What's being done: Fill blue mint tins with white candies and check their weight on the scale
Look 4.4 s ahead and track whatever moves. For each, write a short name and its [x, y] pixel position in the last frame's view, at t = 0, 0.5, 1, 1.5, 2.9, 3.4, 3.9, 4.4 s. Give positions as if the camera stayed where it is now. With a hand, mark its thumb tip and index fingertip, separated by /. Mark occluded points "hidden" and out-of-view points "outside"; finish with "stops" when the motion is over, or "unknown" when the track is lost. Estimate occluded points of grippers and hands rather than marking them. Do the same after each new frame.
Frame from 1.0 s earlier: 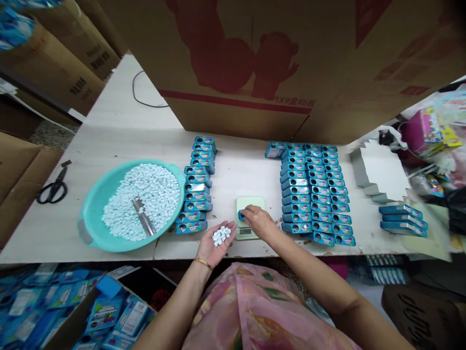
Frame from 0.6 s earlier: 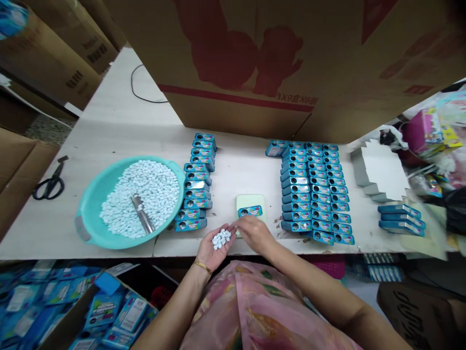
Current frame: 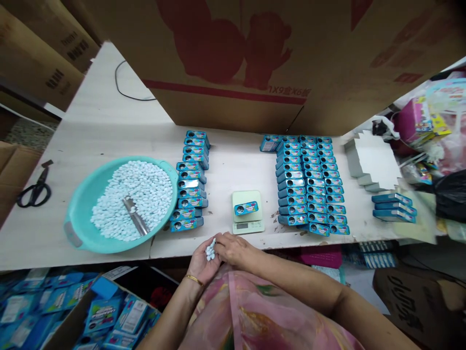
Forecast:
blue mint tin: [246, 208] [246, 208] [225, 149] [216, 141] stops
blue mint tin: [270, 143] [270, 143] [270, 143] [267, 143] [246, 205] stops
handful of white candies: [211, 251] [216, 246] [191, 252] [190, 251] [213, 255] [217, 239] [214, 244] [213, 245]
left hand: [215, 239]/[222, 233] [217, 237]/[220, 234] [192, 243]/[194, 236] [193, 242]/[195, 235] [217, 243]/[219, 239] [219, 229]/[224, 222] [216, 235]/[221, 227] [215, 235]/[220, 226]
right hand: [219, 253]/[216, 250] [234, 233]/[227, 225] [227, 150]/[226, 144] [268, 140]/[265, 132] [221, 251]/[218, 248] [244, 208]/[240, 205] [257, 202]/[251, 198] [249, 209]/[244, 207]

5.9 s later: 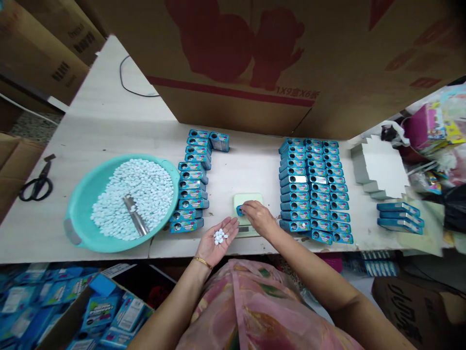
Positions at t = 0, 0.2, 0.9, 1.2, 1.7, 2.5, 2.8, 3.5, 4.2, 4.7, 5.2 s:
blue mint tin: [248, 209] [248, 209] [248, 209] [248, 209] [248, 209] [248, 209] [249, 209] [239, 217] [238, 177] [219, 146] [219, 146]
handful of white candies: [220, 236] [220, 242] [213, 263] [222, 245] [216, 243] [204, 257] [209, 250] [217, 229] [198, 252] [202, 246] [200, 250]
left hand: [223, 226]/[229, 219] [222, 230]/[228, 223] [217, 243]/[228, 235] [224, 234]/[226, 232] [219, 231]/[225, 224] [207, 246]/[210, 241] [211, 239]/[214, 236] [218, 218]/[223, 216] [200, 240]/[204, 237] [203, 235]/[207, 230] [201, 240]/[207, 230]
right hand: [245, 211]/[239, 209] [245, 218]/[236, 214] [218, 258]/[212, 257] [230, 244]/[223, 240] [246, 209]/[240, 209] [262, 211]/[261, 200] [256, 215]/[253, 199] [243, 226]/[235, 213] [240, 182]/[239, 173] [260, 213]/[262, 193] [266, 212]/[267, 196]

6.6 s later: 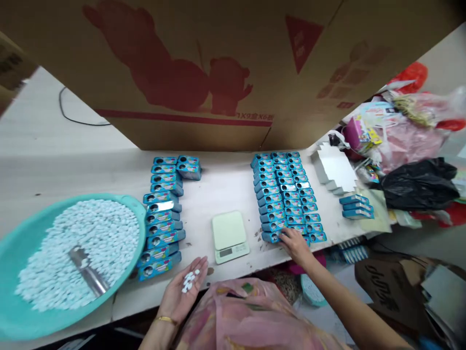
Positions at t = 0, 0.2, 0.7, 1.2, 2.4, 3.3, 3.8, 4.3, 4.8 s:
blue mint tin: [276, 236] [278, 237] [275, 243] [231, 237] [233, 233] [216, 253] [223, 248] [227, 243] [231, 235]
handful of white candies: [190, 281] [198, 281] [194, 293] [182, 299] [186, 285] [195, 268] [201, 261] [203, 259] [189, 279]
left hand: [191, 270]/[197, 256] [199, 270]/[204, 257] [194, 282]/[199, 267] [182, 285]/[188, 273] [184, 273]/[191, 263] [194, 255]/[200, 249] [200, 247]/[206, 242] [202, 247]/[206, 241] [187, 266]/[192, 257]
right hand: [283, 242]/[279, 237] [283, 240]/[275, 237] [278, 245]/[271, 246] [235, 241]/[228, 234] [241, 238]/[238, 222] [231, 249]/[221, 238] [235, 249]/[226, 238] [239, 243]/[232, 232] [241, 241]/[240, 219]

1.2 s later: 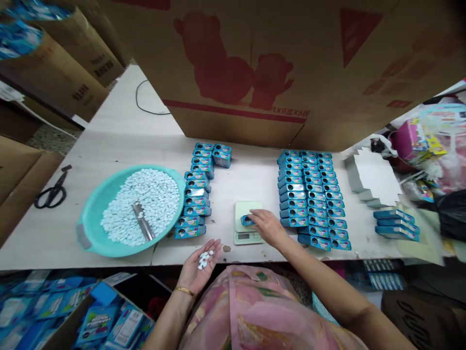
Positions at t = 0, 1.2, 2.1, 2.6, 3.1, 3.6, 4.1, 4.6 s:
blue mint tin: [252, 219] [253, 218] [237, 228] [244, 226] [248, 223] [252, 218] [252, 218] [250, 209]
handful of white candies: [205, 259] [209, 249] [218, 238] [224, 233] [225, 232] [212, 246] [206, 251] [201, 252]
left hand: [207, 248]/[212, 240] [209, 240]/[215, 233] [218, 227]/[223, 223] [224, 222]/[230, 219] [225, 222]/[230, 218] [212, 235]/[217, 229] [205, 242]/[210, 234] [199, 244]/[205, 236]
right hand: [255, 224]/[250, 216] [260, 225]/[259, 209] [251, 228]/[244, 217] [254, 229]/[248, 218] [258, 226]/[253, 215] [260, 225]/[261, 206] [269, 219]/[271, 204] [254, 215]/[251, 204]

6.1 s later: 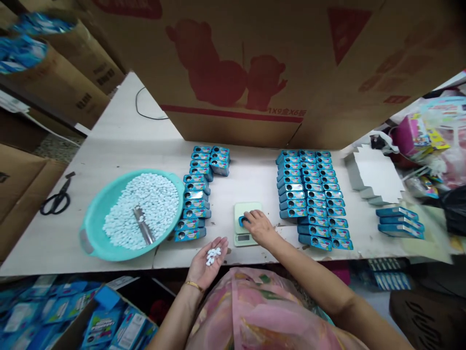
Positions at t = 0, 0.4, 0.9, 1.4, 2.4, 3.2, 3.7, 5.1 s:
blue mint tin: [250, 220] [249, 219] [250, 219] [234, 228] [243, 225] [250, 217] stops
handful of white candies: [213, 256] [206, 256] [210, 251] [219, 235] [228, 226] [212, 251] [206, 254] [228, 236]
left hand: [213, 245]/[218, 237] [205, 246]/[211, 237] [209, 241]/[215, 233] [219, 225]/[225, 221] [229, 217]/[232, 215] [210, 240]/[215, 239] [204, 245]/[207, 240] [227, 228]/[231, 224]
right hand: [249, 225]/[243, 223] [272, 225]/[271, 212] [260, 226]/[259, 210] [244, 229]/[237, 217] [247, 231]/[236, 222] [257, 228]/[259, 208] [285, 215]/[283, 209] [240, 231]/[232, 229]

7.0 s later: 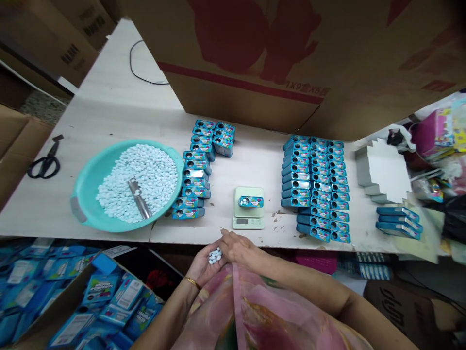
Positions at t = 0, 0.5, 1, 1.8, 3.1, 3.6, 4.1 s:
handful of white candies: [215, 256] [217, 252] [218, 233] [227, 212] [215, 257] [214, 258] [201, 248]
left hand: [220, 245]/[224, 239] [223, 239]/[226, 235] [220, 224]/[224, 221] [226, 201]/[229, 199] [220, 243]/[222, 242] [220, 245]/[223, 244] [201, 238]/[206, 233]
right hand: [225, 251]/[221, 248] [229, 248]/[223, 243] [260, 211]/[264, 196] [248, 214]/[238, 204] [223, 253]/[221, 253] unknown

